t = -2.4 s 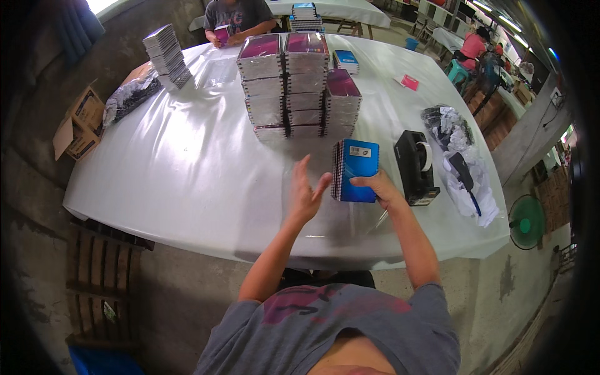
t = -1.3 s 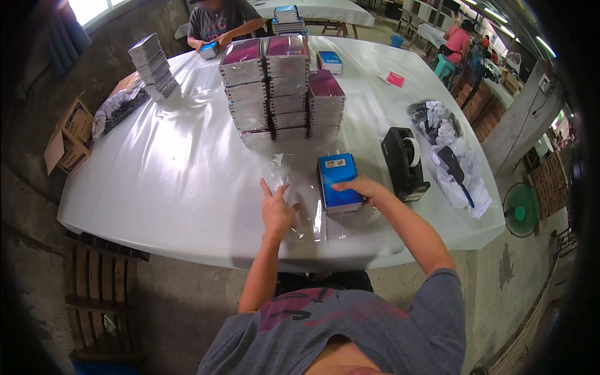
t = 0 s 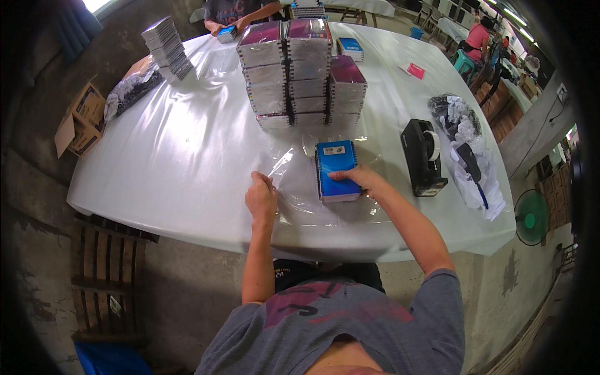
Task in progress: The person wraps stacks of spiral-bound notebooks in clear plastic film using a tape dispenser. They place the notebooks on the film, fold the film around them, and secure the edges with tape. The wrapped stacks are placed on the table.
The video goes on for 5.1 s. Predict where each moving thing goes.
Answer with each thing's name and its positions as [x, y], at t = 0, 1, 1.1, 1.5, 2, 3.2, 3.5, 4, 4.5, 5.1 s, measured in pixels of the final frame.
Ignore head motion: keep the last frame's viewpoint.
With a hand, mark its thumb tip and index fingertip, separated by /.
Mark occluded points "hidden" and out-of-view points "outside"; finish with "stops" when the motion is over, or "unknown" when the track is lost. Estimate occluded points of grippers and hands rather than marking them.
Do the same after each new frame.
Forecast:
stack of blue spiral notebooks: [337, 171] [337, 170] [337, 170] [337, 171] [342, 160] [322, 171] [324, 173] [324, 173] [327, 170] [328, 169]
left hand: [269, 180]/[262, 172] [276, 175]/[264, 171] [279, 179]/[268, 166] [291, 188]/[288, 165] [294, 197]/[283, 162] [319, 199]/[310, 153] [312, 201]/[306, 152] [306, 200]/[295, 150] [334, 204]/[320, 156] [341, 196]/[317, 151]

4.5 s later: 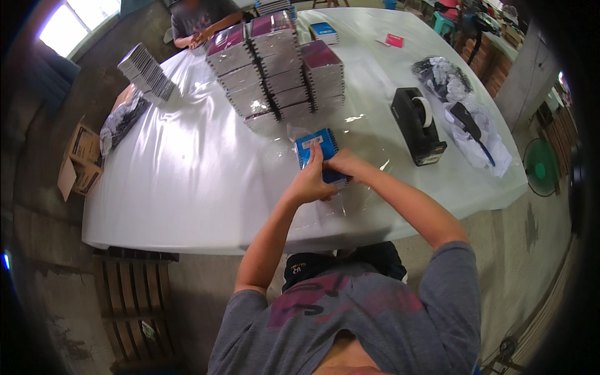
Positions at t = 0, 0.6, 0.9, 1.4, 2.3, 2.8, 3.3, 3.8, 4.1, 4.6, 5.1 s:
left hand: [333, 191]/[311, 146] [338, 182]/[307, 142] [300, 137]/[282, 115] [306, 144]/[307, 131] [324, 176]/[323, 151] [324, 173]/[339, 140] [323, 174]/[328, 144] [324, 177]/[330, 149] [325, 176]/[324, 153] [339, 180]/[329, 147] [341, 178]/[325, 145]
right hand: [317, 169]/[327, 166] [322, 161]/[339, 139] [324, 164]/[337, 137] [328, 166]/[339, 139] [366, 176]/[381, 153] [334, 168]/[333, 153] [347, 125]/[347, 110] [339, 132]/[315, 113] [338, 158]/[315, 145] [337, 158]/[331, 152] [331, 166]/[306, 143]

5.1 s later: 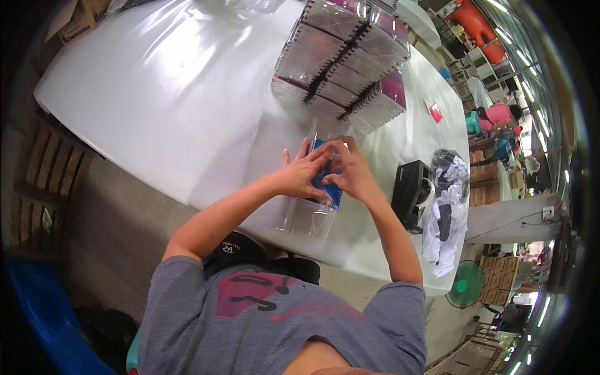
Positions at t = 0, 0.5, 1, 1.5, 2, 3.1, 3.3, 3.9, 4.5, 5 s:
stack of blue spiral notebooks: [324, 176] [322, 176] [329, 182] [327, 182] [328, 181] [328, 181] [329, 181] [330, 203] [333, 206] [334, 207]
clear plastic film sheet: [322, 181] [323, 181] [328, 187] [325, 186] [325, 187] [327, 187] [328, 186] [330, 201] [333, 204] [336, 206]
piece of clear tape: hidden hidden hidden [413, 226] [411, 232] [326, 170] [327, 172] hidden hidden hidden
left hand: [329, 200]/[333, 159] [315, 182]/[323, 155] [321, 192]/[331, 162] [318, 191]/[328, 160] [318, 192]/[327, 161] [321, 193]/[328, 158] [324, 190]/[321, 149] [332, 241]/[310, 162] [315, 237]/[312, 181] [302, 229]/[339, 216]
right hand: [326, 182]/[323, 147] [317, 196]/[315, 135] [426, 223]/[428, 222] [422, 223]/[416, 222] [411, 233]/[409, 231] [327, 174]/[353, 130] [343, 180]/[374, 150] [320, 217]/[361, 179] [331, 231]/[387, 201] [327, 238]/[353, 210]

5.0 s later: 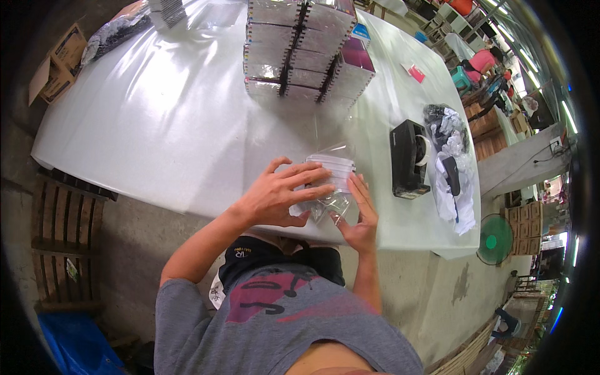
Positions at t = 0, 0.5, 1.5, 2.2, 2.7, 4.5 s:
piece of clear tape: hidden hidden hidden [422, 183] [429, 191] [339, 178]
left hand: [303, 212]/[333, 189] [312, 196]/[330, 157] [308, 227]/[334, 183] [289, 212]/[331, 190] unknown
right hand: [330, 215]/[347, 181] [336, 205]/[334, 182] [348, 216]/[361, 180] [427, 179]/[422, 182] [422, 191]/[424, 184] [343, 189]/[344, 177]

